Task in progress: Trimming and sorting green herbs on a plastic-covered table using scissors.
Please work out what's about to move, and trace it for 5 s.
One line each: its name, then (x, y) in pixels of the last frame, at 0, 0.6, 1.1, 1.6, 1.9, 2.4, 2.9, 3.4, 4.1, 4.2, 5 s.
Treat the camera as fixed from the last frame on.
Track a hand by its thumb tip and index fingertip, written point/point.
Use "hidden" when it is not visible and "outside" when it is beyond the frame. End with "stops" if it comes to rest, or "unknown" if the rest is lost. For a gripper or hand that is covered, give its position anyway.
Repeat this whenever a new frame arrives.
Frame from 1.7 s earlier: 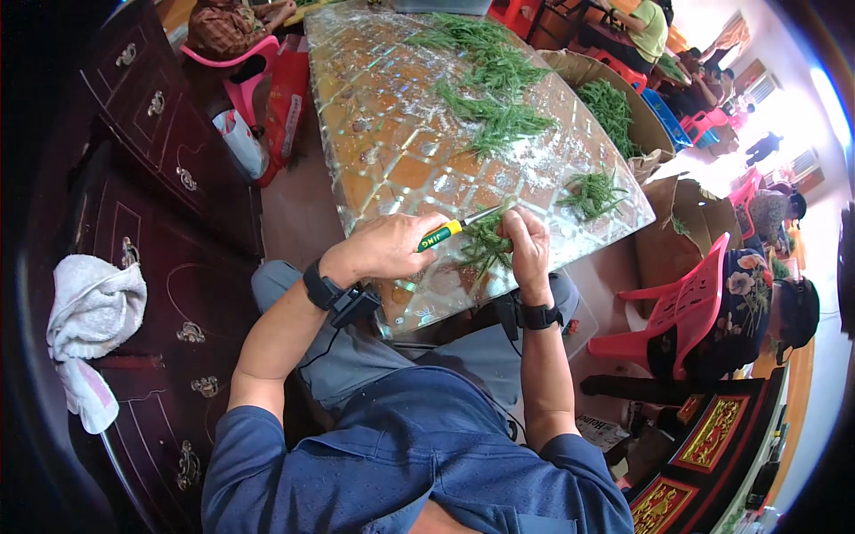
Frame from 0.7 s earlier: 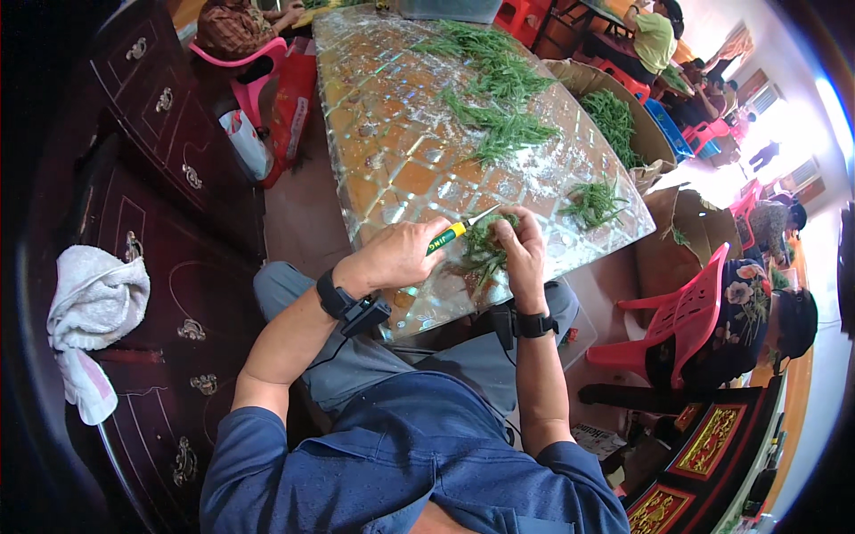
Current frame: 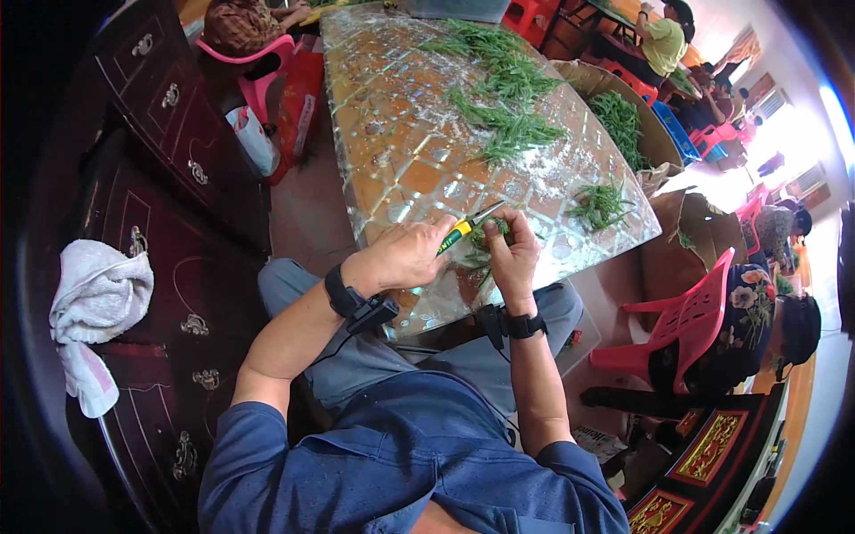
yellow and green handled pliers: (464, 228) (470, 232) (473, 232) (469, 238) (460, 240) (443, 232) (442, 231) (441, 229) (441, 226) (439, 227) (459, 222)
small handful of green sprigs: (600, 206) (600, 206) (600, 206) (600, 206) (600, 206) (600, 206) (600, 206) (592, 198) (592, 192) (591, 186) (521, 208)
left hand: (443, 257)/(450, 221) (449, 256)/(462, 226) (455, 258)/(465, 231) (459, 262)/(460, 247) (462, 265)/(462, 260) (442, 242)/(457, 247) (435, 240)/(455, 243) unknown
right hand: (489, 224)/(493, 221) (493, 225)/(498, 224) (492, 226)/(497, 225) (487, 230)/(492, 230) (487, 234)/(490, 232) (525, 211)/(537, 201) (581, 208)/(596, 211) (583, 212)/(592, 210) (572, 191)/(580, 188) (582, 183)/(590, 180) (537, 203)/(529, 195)

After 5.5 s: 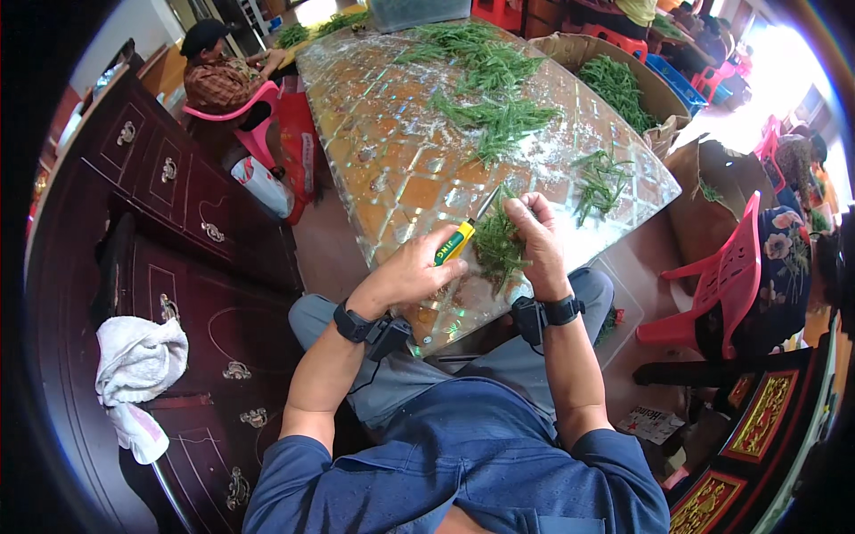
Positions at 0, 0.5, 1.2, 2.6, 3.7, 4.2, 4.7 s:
yellow and green handled pliers: (462, 232) (460, 240) (466, 236) (460, 229) (460, 232) (469, 236) (471, 254)
small handful of green sprigs: (512, 202) (518, 214) (516, 219) (496, 220) (494, 225) (502, 224) (506, 226)
left hand: (467, 267)/(458, 229) (461, 273)/(457, 239) (463, 266)/(458, 232) (461, 261)/(451, 228) (447, 264)/(450, 232) (457, 267)/(464, 234) (474, 284)/(472, 257)
right hand: (514, 203)/(519, 206) (505, 207)/(511, 202) (500, 216)/(504, 217) (481, 216)/(485, 219) (477, 224)/(484, 225) (484, 227)/(490, 228) (488, 241)/(493, 249)

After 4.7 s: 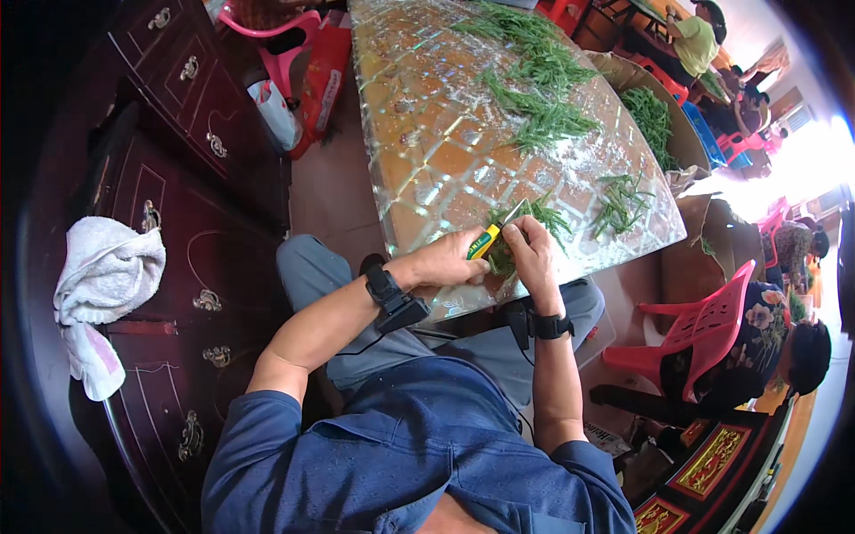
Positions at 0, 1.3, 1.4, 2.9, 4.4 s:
yellow and green handled pliers: (489, 235) (471, 217) (471, 216) (494, 218) (476, 214)
few green sprigs: (620, 207) (620, 207) (620, 207) (587, 208) (531, 215)
left hand: (485, 265)/(488, 238) (472, 237)/(480, 234) (471, 236)/(479, 233) (486, 252)/(497, 217) (473, 245)/(475, 213)
right hand: (509, 227)/(511, 236) (532, 206)/(541, 202) (535, 200)/(545, 196) (605, 209)/(598, 204) (523, 222)/(523, 206)

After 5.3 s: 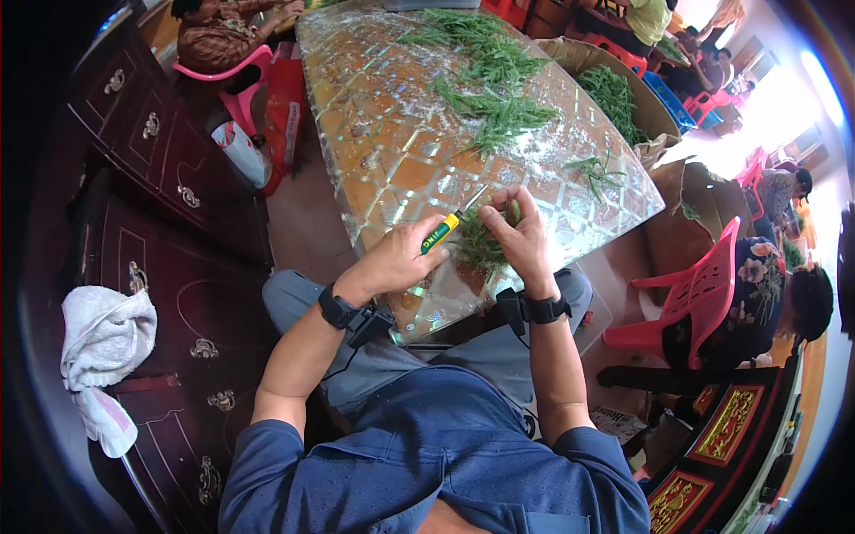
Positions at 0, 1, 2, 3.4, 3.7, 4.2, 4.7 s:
yellow and green handled pliers: (449, 223) (454, 223) (445, 235) (451, 241) (435, 234) stops
left hand: (444, 252)/(444, 223) (448, 253)/(447, 221) (442, 262)/(447, 227) (457, 267)/(460, 253) (441, 258)/(448, 246) stops
right hand: (483, 211)/(487, 205) (475, 222)/(480, 220) (469, 224)/(472, 219) (475, 228)/(476, 231) (494, 208)/(511, 192) (566, 171)/(580, 164) (586, 174)/(593, 170)

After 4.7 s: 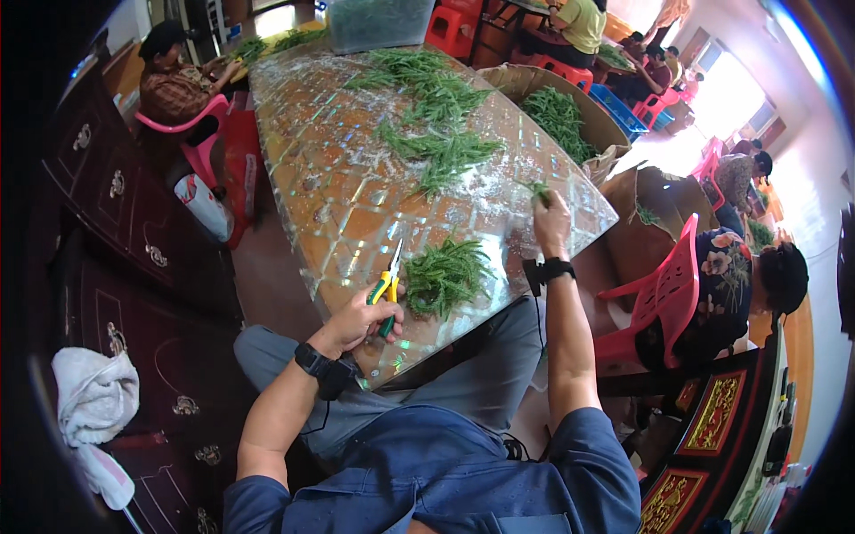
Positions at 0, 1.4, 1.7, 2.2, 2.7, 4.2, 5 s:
yellow and green handled pliers: (389, 283) (386, 268) (387, 269) (378, 261) (395, 236) (420, 245) (403, 272)
large bunch of green sprigs: (445, 276) (445, 276) (445, 276) (445, 276) (445, 276) (432, 287) (438, 288)
thin tuft of green sprigs: (540, 194) (445, 240) (440, 239) (441, 242) (440, 237) hidden hidden
left hand: (396, 308)/(402, 292) (398, 291)/(392, 256) (399, 293)/(394, 256) (398, 288)/(395, 259) (411, 270)/(409, 244) (417, 276)/(411, 246) (410, 305)/(401, 270)
right hand: (533, 200)/(540, 196) (461, 229)/(461, 215) (448, 236)/(448, 235) (442, 233)/(441, 250) (440, 232)/(439, 248) (442, 239)/(442, 250) (460, 273)/(473, 254)

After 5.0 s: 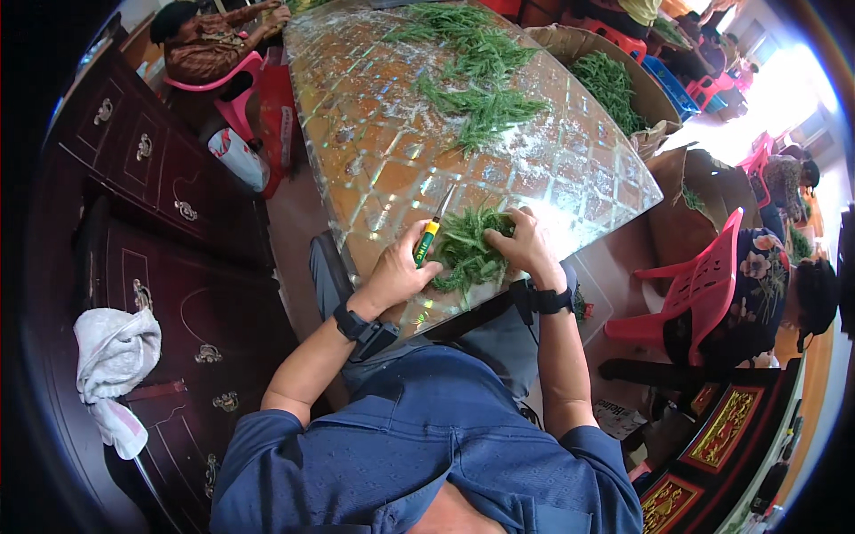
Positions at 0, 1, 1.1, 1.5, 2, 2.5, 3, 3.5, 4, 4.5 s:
yellow and green handled pliers: (430, 231) (457, 192) (464, 197) (461, 205) (404, 166) (346, 137) (357, 125) stops
large bunch of green sprigs: (469, 248) (472, 243) (480, 237) (479, 239) (512, 223) (564, 248) (550, 261) (483, 254) (475, 258) (449, 270)
left hand: (439, 263)/(432, 226) (454, 219)/(453, 189) (456, 221)/(456, 191) (455, 232)/(454, 203) (411, 195)/(403, 175) (356, 149)/(335, 132) (367, 135)/(347, 119) (475, 252)/(475, 216) (471, 264)/(471, 230) (449, 272)/(445, 244)
right hand: (494, 234)/(510, 216) (486, 239)/(495, 216) (482, 244)/(494, 217) (477, 249)/(493, 218) (533, 225)/(528, 207) (598, 253)/(585, 232) (582, 268)/(574, 246) (503, 257)/(505, 231) (492, 264)/(509, 237) (463, 276)/(478, 244)

